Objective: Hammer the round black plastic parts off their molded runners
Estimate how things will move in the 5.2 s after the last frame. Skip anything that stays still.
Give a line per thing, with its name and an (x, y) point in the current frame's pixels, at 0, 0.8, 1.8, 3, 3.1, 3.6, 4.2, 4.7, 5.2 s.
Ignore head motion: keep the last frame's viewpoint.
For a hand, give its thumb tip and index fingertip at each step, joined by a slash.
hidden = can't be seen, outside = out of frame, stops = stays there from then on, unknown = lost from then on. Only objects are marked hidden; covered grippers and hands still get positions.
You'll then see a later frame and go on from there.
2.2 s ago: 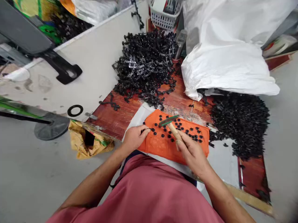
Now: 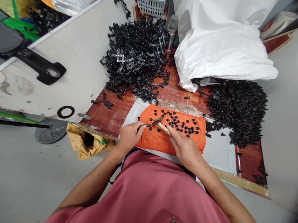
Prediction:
green-headed hammer with wooden handle: (169, 133) (162, 131) (173, 137) (163, 131) (163, 131) (161, 130) (180, 144) (184, 163) (177, 159)
left hand: (144, 126)/(144, 127) (144, 126)/(144, 127) (144, 126)/(143, 128) (144, 126)/(144, 127) (144, 126)/(144, 127) (145, 126)/(145, 127) (141, 125)/(141, 131) (140, 128)/(138, 134) (146, 128)/(143, 130)
right hand: (172, 139)/(166, 126) (167, 136)/(161, 123) (174, 141)/(170, 125) (170, 138)/(160, 123) (170, 137)/(160, 123) (169, 138)/(159, 123) (182, 153)/(178, 138) (183, 170)/(177, 155) (180, 169)/(176, 154)

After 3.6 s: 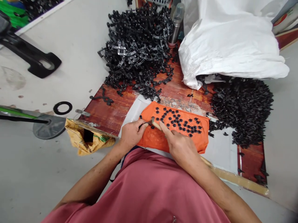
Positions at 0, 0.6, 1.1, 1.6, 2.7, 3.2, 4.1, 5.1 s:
green-headed hammer with wooden handle: (163, 129) (183, 144) (186, 163) (179, 159) (177, 151) (173, 140) (176, 141) (165, 129)
black plastic molded runner: (144, 123) (144, 123) (141, 126) (146, 125) (146, 125) (146, 126) (146, 126) (125, 121)
left hand: (146, 125)/(146, 126) (142, 124)/(142, 129) (142, 127)/(139, 133) (147, 127)/(144, 129) (148, 127)/(146, 128) (149, 128)/(147, 128) (148, 128)/(145, 131) (131, 122)/(130, 123)
right hand: (171, 137)/(161, 122) (185, 154)/(180, 138) (185, 171)/(179, 155) (181, 169)/(178, 154) (181, 162)/(177, 145) (175, 151)/(172, 135) (181, 152)/(177, 133) (164, 137)/(165, 138)

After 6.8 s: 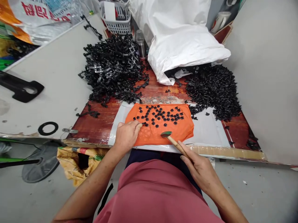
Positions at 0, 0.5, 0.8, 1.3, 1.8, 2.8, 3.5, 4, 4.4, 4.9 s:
green-headed hammer with wooden handle: (180, 148) (179, 148) (179, 148) (179, 145) (175, 142) (167, 138) (167, 139) (167, 136) (163, 131) (160, 133)
right hand: (184, 157)/(178, 141) (183, 155)/(177, 141) (182, 155)/(177, 141) (184, 154)/(177, 139) (180, 150)/(172, 136) (173, 145)/(166, 133) (173, 146)/(166, 133) (173, 144)/(167, 131) (172, 140)/(165, 125) (167, 142)/(161, 128)

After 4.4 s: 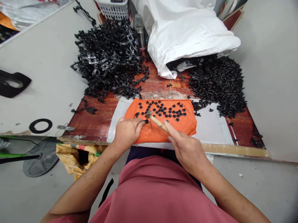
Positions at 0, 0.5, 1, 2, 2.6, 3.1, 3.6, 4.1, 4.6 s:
green-headed hammer with wooden handle: (165, 128) (161, 131) (165, 133) (171, 135) (170, 137) (169, 137) (169, 137) (166, 133) (168, 129)
black plastic molded runner: (142, 121) (140, 122) (120, 125) (137, 129) (142, 132) stops
left hand: (143, 123)/(142, 125) (141, 123)/(143, 125) (125, 121)/(119, 127) (137, 123)/(134, 131) (143, 125)/(139, 134) (143, 125)/(141, 132) (143, 126)/(140, 133) stops
right hand: (174, 138)/(167, 122) (169, 140)/(163, 125) (170, 141)/(164, 127) (176, 143)/(170, 131) (175, 144)/(169, 133) (174, 145)/(169, 133) (174, 145)/(169, 133) (173, 142)/(167, 129) (172, 140)/(166, 123)

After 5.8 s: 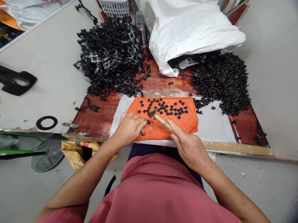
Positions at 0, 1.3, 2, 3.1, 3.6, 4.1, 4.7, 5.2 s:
green-headed hammer with wooden handle: (168, 126) (172, 126) (167, 127) (200, 136) (226, 135) (206, 134) (182, 129) (171, 125)
black plastic molded runner: (142, 128) (142, 129) (138, 130) (148, 136) (151, 125) stops
left hand: (145, 122)/(143, 127) (142, 123)/(141, 130) (140, 126)/(137, 138) (148, 133)/(147, 142) (152, 118)/(148, 125) (152, 119)/(149, 126) (153, 118)/(147, 125) (153, 117)/(148, 124)
right hand: (174, 136)/(168, 121) (176, 135)/(172, 121) (166, 137)/(163, 136) (189, 143)/(188, 143) (222, 139)/(218, 131) (206, 142)/(206, 129) (189, 138)/(182, 123) (179, 134)/(173, 119)

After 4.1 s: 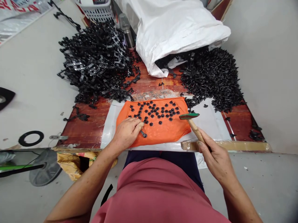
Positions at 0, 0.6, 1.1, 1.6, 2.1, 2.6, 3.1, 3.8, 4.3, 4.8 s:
green-headed hammer with wooden handle: (199, 134) (173, 132) (162, 129) (161, 130) (166, 125) (173, 131) (164, 140) (180, 136) (180, 136) (175, 132)
black plastic molded runner: (142, 131) (141, 131) (141, 130) (140, 131) (141, 131) (150, 132) (143, 136) (148, 132) stops
left hand: (143, 124)/(141, 131) (143, 123)/(138, 131) (143, 122)/(140, 129) (143, 124)/(138, 131) (144, 125)/(140, 132) (138, 132)/(132, 121) (142, 126)/(143, 119) (150, 121)/(145, 124) (148, 124)/(146, 126) (146, 126)/(147, 126)
right hand: (200, 143)/(199, 129) (181, 141)/(173, 126) (170, 138)/(164, 122) (169, 138)/(163, 124) (170, 135)/(164, 121) (160, 137)/(162, 136) (158, 149)/(156, 145) (175, 142)/(172, 138) (177, 141)/(172, 137) (179, 141)/(172, 129)

